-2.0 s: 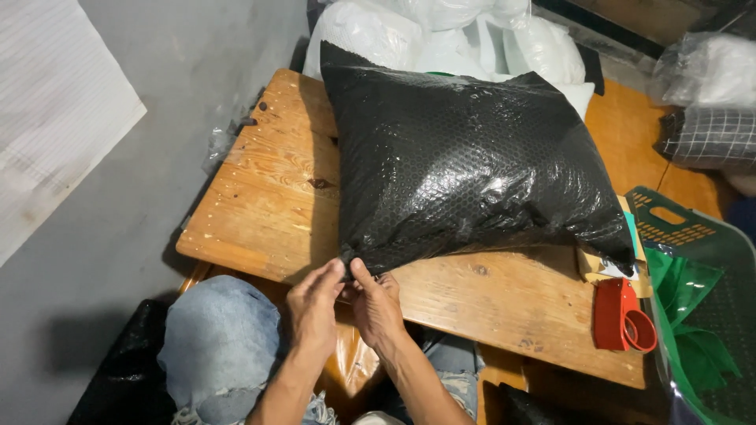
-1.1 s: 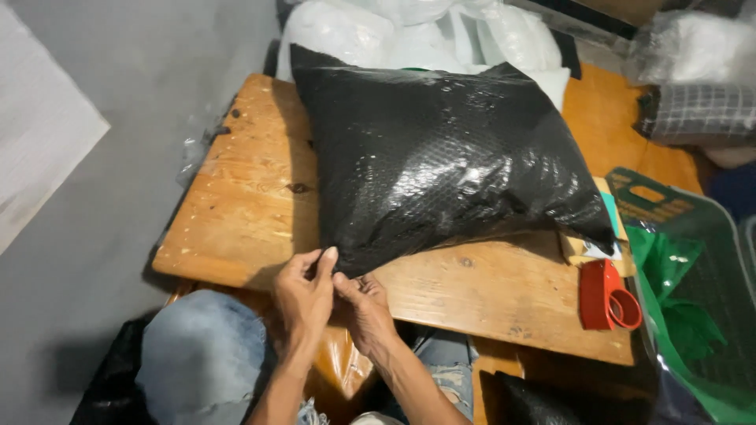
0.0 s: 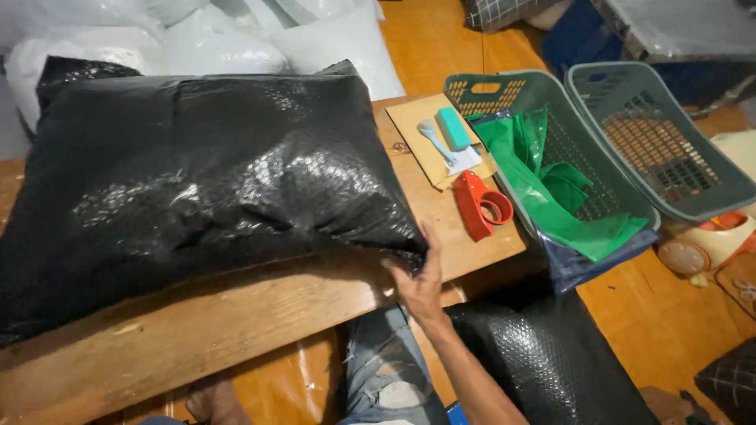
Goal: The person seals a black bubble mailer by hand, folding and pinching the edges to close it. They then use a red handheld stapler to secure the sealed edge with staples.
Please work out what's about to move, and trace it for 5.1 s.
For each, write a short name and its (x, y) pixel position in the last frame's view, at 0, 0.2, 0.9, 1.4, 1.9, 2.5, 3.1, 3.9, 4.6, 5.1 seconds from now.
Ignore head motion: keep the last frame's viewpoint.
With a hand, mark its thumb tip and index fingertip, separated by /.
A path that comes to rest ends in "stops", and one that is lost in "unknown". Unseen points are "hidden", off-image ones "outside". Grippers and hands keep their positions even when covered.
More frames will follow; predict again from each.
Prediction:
large black bubble mailer: (207, 183) (194, 168) (163, 169) (162, 168) (171, 161) (174, 158) (174, 160) (172, 163) (169, 174) (168, 172)
red tape dispenser: (480, 204) (480, 204) (480, 204) (480, 204) (480, 204) (480, 204) (480, 204) (480, 197) (467, 223) (474, 228)
right hand: (387, 259)/(431, 220) (363, 251)/(400, 213) (372, 258)/(363, 248) (367, 261)/(367, 255) (367, 252)/(387, 258) (376, 255)/(377, 250) (378, 251)/(378, 244) (456, 205)/(480, 199) (446, 245)/(468, 228) (372, 269)/(378, 259)

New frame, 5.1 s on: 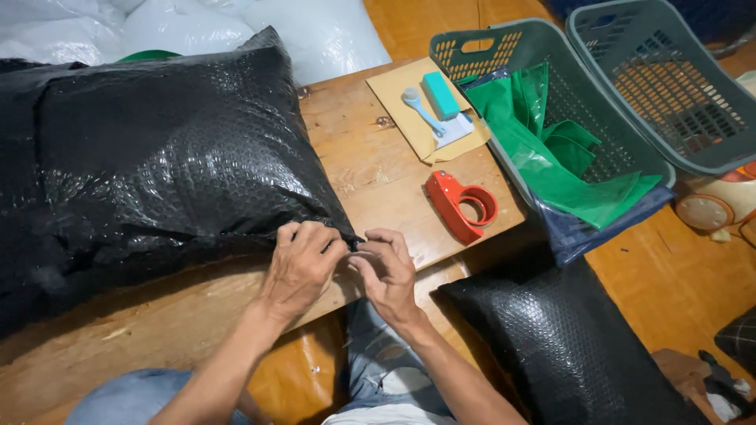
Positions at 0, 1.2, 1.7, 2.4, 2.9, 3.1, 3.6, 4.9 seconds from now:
large black bubble mailer: (116, 175) (125, 164) (137, 164) stops
red tape dispenser: (459, 207) (459, 207) (449, 247) (398, 342) (394, 347) (389, 349) stops
left hand: (343, 247)/(338, 253) (347, 245)/(349, 242) (378, 284)/(373, 266) (341, 292)/(364, 289) (370, 303)/(357, 286) (361, 300)/(356, 287) (351, 299)/(346, 287) (313, 273)/(346, 275)
right hand: (352, 257)/(358, 246) (422, 213)/(433, 203) (446, 260)/(452, 258) (407, 358)/(402, 347) (401, 361)/(400, 352) (400, 360)/(400, 357) (373, 385)/(395, 365) (376, 382)/(397, 367)

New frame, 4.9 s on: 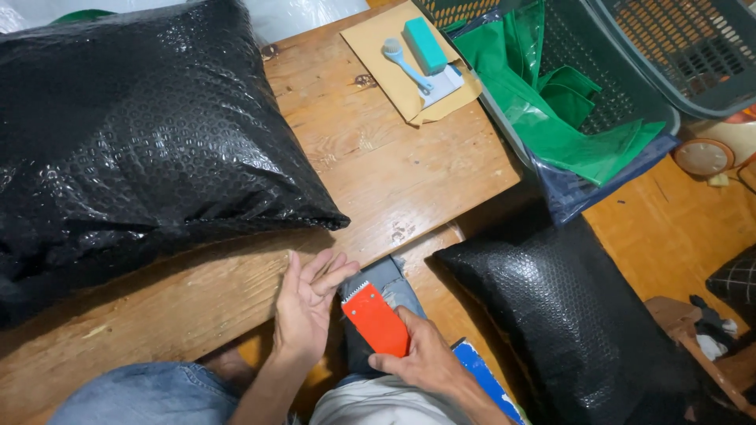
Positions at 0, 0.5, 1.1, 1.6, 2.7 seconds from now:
red tape dispenser: (377, 322) (380, 320) (387, 316) (470, 150) (475, 154)
left hand: (292, 255)/(331, 251) (368, 298)/(340, 242) (370, 307)/(372, 262) (365, 292)/(339, 236) (319, 282)/(344, 239)
right hand: (370, 358)/(390, 341) (369, 353)/(377, 332) (373, 340)/(380, 329) (451, 169)/(471, 170) (372, 259)/(370, 247)

